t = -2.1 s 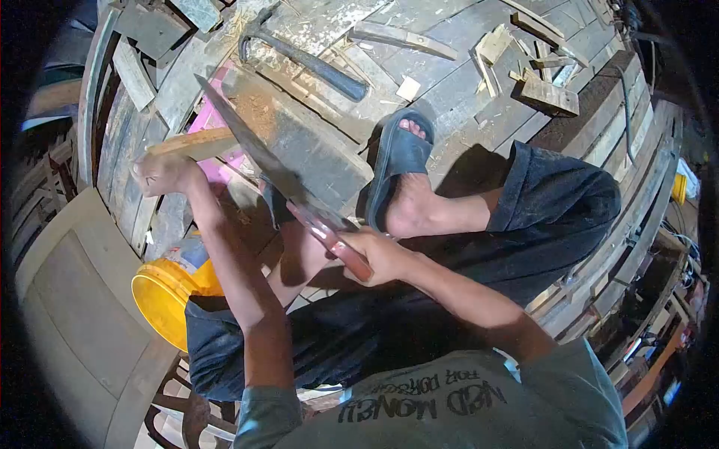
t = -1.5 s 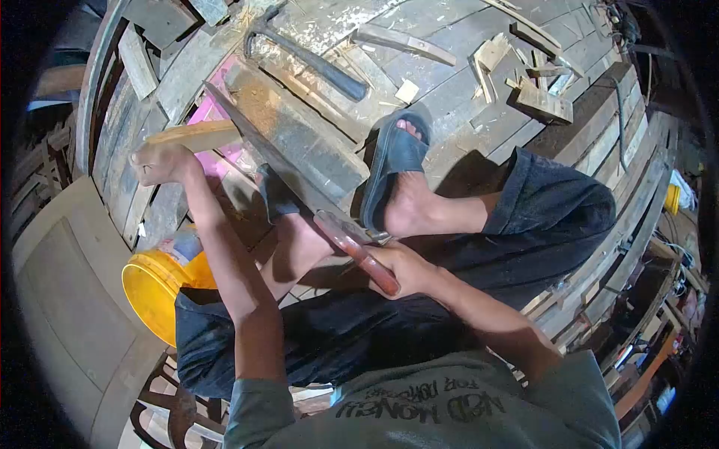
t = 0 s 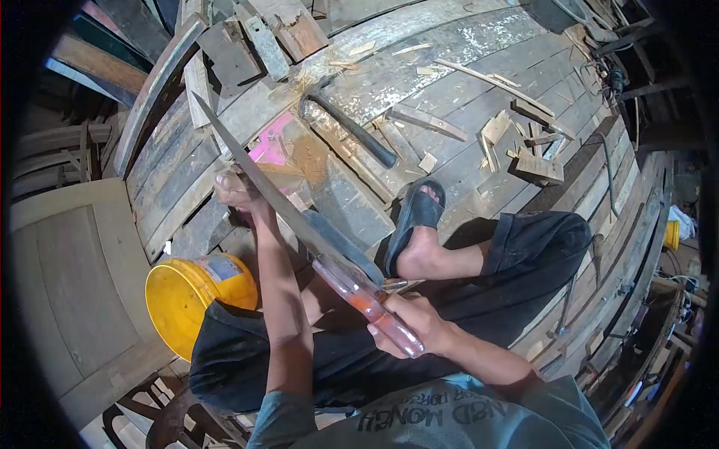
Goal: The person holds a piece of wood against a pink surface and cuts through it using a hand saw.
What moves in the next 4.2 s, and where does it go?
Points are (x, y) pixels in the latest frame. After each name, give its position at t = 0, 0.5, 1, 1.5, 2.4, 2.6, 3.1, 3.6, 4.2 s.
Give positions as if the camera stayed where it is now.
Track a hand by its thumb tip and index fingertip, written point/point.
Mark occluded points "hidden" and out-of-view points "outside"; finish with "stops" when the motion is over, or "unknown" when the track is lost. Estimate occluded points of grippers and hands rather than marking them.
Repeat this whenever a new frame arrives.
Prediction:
hand saw with reddish handle: (301, 230) (303, 234) (303, 216) (318, 229) (311, 200) (327, 213) (318, 189) (303, 206) (317, 210)
right hand: (370, 329)/(375, 316) (370, 338)/(371, 323) (364, 312)/(355, 287) (380, 322)/(363, 296) (356, 276)/(351, 259) (379, 292)/(367, 271) (355, 260)/(351, 244) (361, 294)/(356, 271) (368, 293)/(362, 275)

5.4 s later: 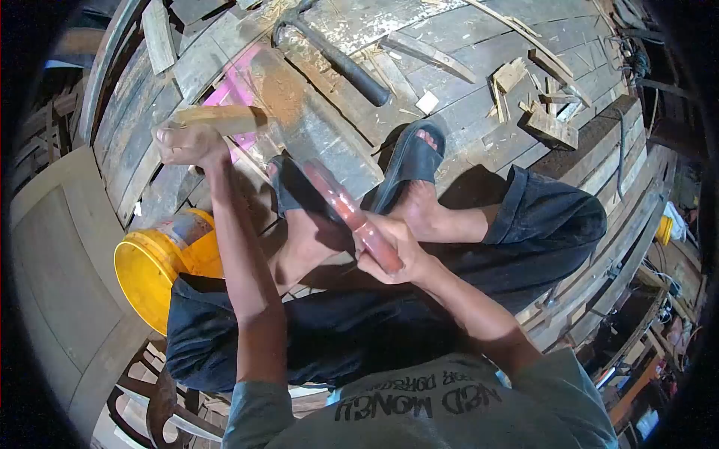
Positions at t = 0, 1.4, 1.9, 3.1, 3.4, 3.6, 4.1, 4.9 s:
hand saw with reddish handle: (308, 168) (279, 151) (306, 169) (247, 175) (260, 174) (251, 156) (281, 167) (288, 147)
light brown piece of wood: (211, 119) (207, 124) (212, 123) (196, 125) (207, 124) (194, 122) (204, 120) (220, 113)
left hand: (164, 125)/(185, 124) (168, 129)/(183, 133) (177, 109)/(186, 124) (161, 139)/(187, 131) (163, 132)/(183, 135) (158, 137)/(182, 133) (166, 129)/(190, 123) (182, 108)/(197, 109)
right hand: (355, 262)/(342, 226) (330, 243)/(321, 223) (354, 263)/(350, 242) (320, 284)/(313, 261) (324, 281)/(312, 254) (311, 256)/(304, 228) (337, 268)/(323, 240) (337, 229)/(333, 211)

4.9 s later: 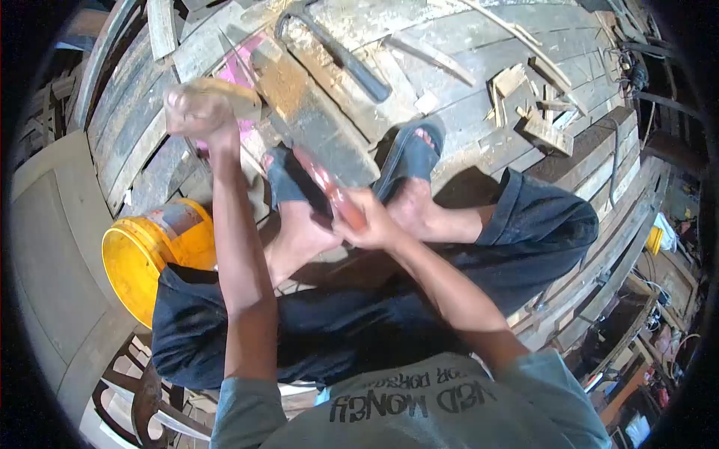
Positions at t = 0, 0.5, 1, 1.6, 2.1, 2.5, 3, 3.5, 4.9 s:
hand saw with reddish handle: (288, 137) (304, 124) (257, 160) (250, 152) (266, 146) (275, 123) (293, 149) (288, 137) (297, 151)
light brown piece of wood: (221, 97) (210, 107) (196, 103) (195, 104) (205, 103) (210, 104) (208, 105) (215, 102) (207, 113)
left hand: (184, 88)/(198, 92) (159, 111)/(183, 111) (168, 112)/(189, 106) (159, 115)/(180, 114) (172, 109)/(192, 106) (182, 96)/(179, 105) (172, 100)/(177, 106) (195, 88)/(190, 100) (170, 106)/(165, 119)
right hand: (333, 222)/(330, 204) (350, 235)/(358, 224) (320, 279)/(325, 266) (315, 269)/(301, 238) (314, 255)/(307, 227) (321, 219)/(317, 198) (341, 248)/(334, 225) (333, 240)/(325, 212) (339, 245)/(338, 228)

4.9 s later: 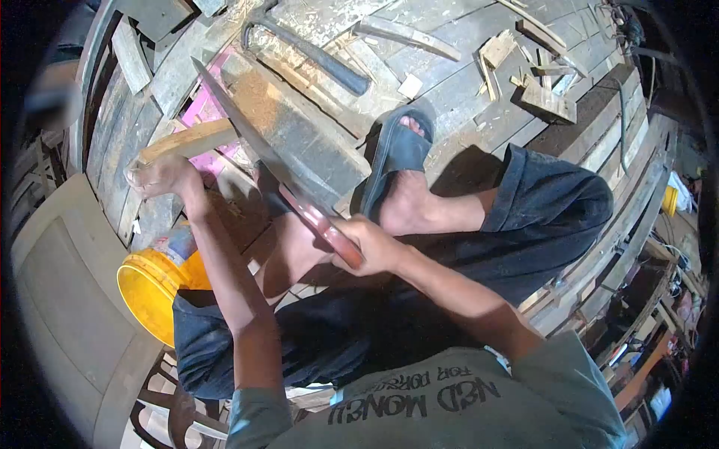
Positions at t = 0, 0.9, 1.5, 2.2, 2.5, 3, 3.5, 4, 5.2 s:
hand saw with reddish handle: (273, 168) (212, 192) (216, 182) (245, 157) (246, 159) (258, 151) (245, 124) (215, 185) (259, 170)
light brown piece of wood: (187, 143) (192, 145) (188, 139) (184, 139) (180, 140) (186, 142) (191, 155) (178, 171) (183, 161)
left hand: (149, 145)/(148, 158) (153, 150)/(143, 162) (165, 151)/(156, 162) (164, 144)/(157, 156) (159, 142)/(153, 154) (154, 142)/(150, 155) (156, 168)/(159, 176) (151, 188)/(165, 180) (155, 174)/(161, 180)
right hand: (330, 255)/(327, 239) (283, 286)/(280, 264) (300, 282)/(292, 261) (293, 246)/(284, 225) (293, 251)/(291, 235) (314, 242)/(312, 228) (298, 210)/(304, 196) (297, 271)/(283, 254) (314, 251)/(315, 239)

